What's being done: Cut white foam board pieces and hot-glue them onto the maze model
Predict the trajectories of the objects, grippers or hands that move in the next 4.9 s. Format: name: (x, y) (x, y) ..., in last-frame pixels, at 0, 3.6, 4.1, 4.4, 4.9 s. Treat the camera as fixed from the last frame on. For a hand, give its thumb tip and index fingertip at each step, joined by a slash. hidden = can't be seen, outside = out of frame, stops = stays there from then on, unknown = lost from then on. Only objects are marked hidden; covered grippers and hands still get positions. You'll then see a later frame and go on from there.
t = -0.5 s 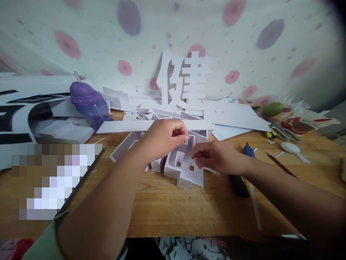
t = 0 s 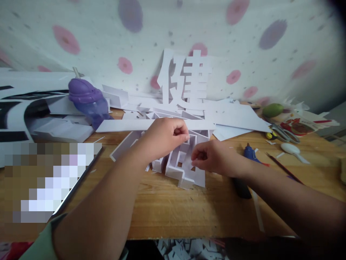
long white foam board strip: (149, 125) (169, 132) (169, 129) (170, 116) (147, 186)
left hand: (186, 135)/(185, 140) (174, 136)/(168, 125) (169, 130)/(168, 123) (163, 118)/(161, 118) (141, 217)/(133, 195)

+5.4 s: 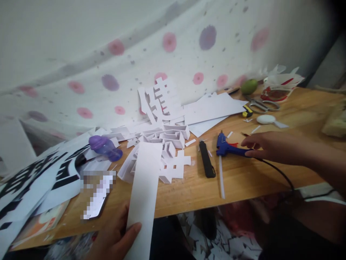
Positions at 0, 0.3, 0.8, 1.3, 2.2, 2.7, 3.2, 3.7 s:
long white foam board strip: (143, 206) (168, 214) (148, 225) (162, 243) (167, 245) (166, 243) (163, 241) (159, 243)
black utility knife: (207, 159) (207, 159) (211, 160) (204, 195) (205, 193) (206, 193) (204, 195) (213, 195)
left hand: (140, 219)/(140, 201) (165, 226)/(168, 205) (144, 246)/(161, 219) (161, 241)/(182, 232) (171, 210)/(191, 221) (169, 213)/(189, 223) (162, 225)/(184, 229) (157, 221)/(178, 229)
right hand: (247, 149)/(244, 147) (212, 156)/(212, 153) (203, 157)/(200, 146) (205, 218)/(191, 186) (210, 208)/(190, 187) (210, 206)/(191, 186) (205, 206)/(188, 188) (212, 204)/(195, 190)

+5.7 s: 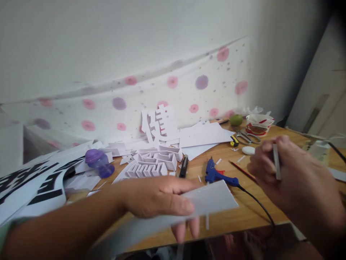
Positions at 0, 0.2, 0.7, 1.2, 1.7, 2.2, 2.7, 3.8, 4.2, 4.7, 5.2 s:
long white foam board strip: (165, 220) (149, 175) (154, 134) (154, 145) stops
small white foam board piece: (277, 162) (257, 162) (229, 151) (206, 171) (163, 155) (152, 154) (158, 160) (163, 167) (182, 187) (168, 183) (163, 176)
black utility knife: (184, 167) (184, 167) (184, 167) (184, 167) (184, 167) (184, 167) (184, 167) (184, 167) (184, 167) (184, 167) (164, 161)
blue hot glue gun: (217, 176) (217, 176) (217, 176) (217, 176) (214, 174) (222, 164) (198, 180) (212, 178) (196, 170) stops
left hand: (204, 209)/(212, 219) (204, 151)/(207, 152) (179, 142)/(187, 135) (186, 155)/(186, 151) (159, 158)/(158, 164) (148, 158)/(147, 164) (153, 163)/(152, 173) (158, 171)/(157, 171) (175, 197)/(179, 199) (168, 180)/(171, 175) (161, 172)/(162, 178)
right hand: (269, 140)/(261, 158) (249, 143)/(245, 149) (231, 156)/(230, 155) (209, 174)/(208, 176) (223, 180)/(214, 171) (222, 169)/(219, 160) (185, 188)/(186, 188) (221, 181)/(215, 177) (184, 184)/(185, 179) (177, 170)/(178, 165) (191, 169)/(192, 163)

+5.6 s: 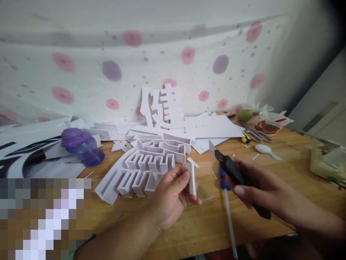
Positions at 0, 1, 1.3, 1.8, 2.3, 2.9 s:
small white foam board piece: (192, 178) (199, 193) (200, 196) (201, 197) (202, 201) (201, 194)
black utility knife: (238, 178) (218, 201) (218, 197) (221, 203) (221, 198) (225, 168)
left hand: (193, 172)/(190, 180) (198, 184)/(196, 193) (199, 185)/(197, 196) (199, 187)/(197, 196) (201, 189)/(199, 199) (202, 185)/(198, 194)
right hand: (232, 187)/(224, 172) (223, 201)/(221, 199) (220, 196)/(221, 196) (223, 198)/(223, 198) (222, 193)/(224, 194) (215, 171)/(224, 172)

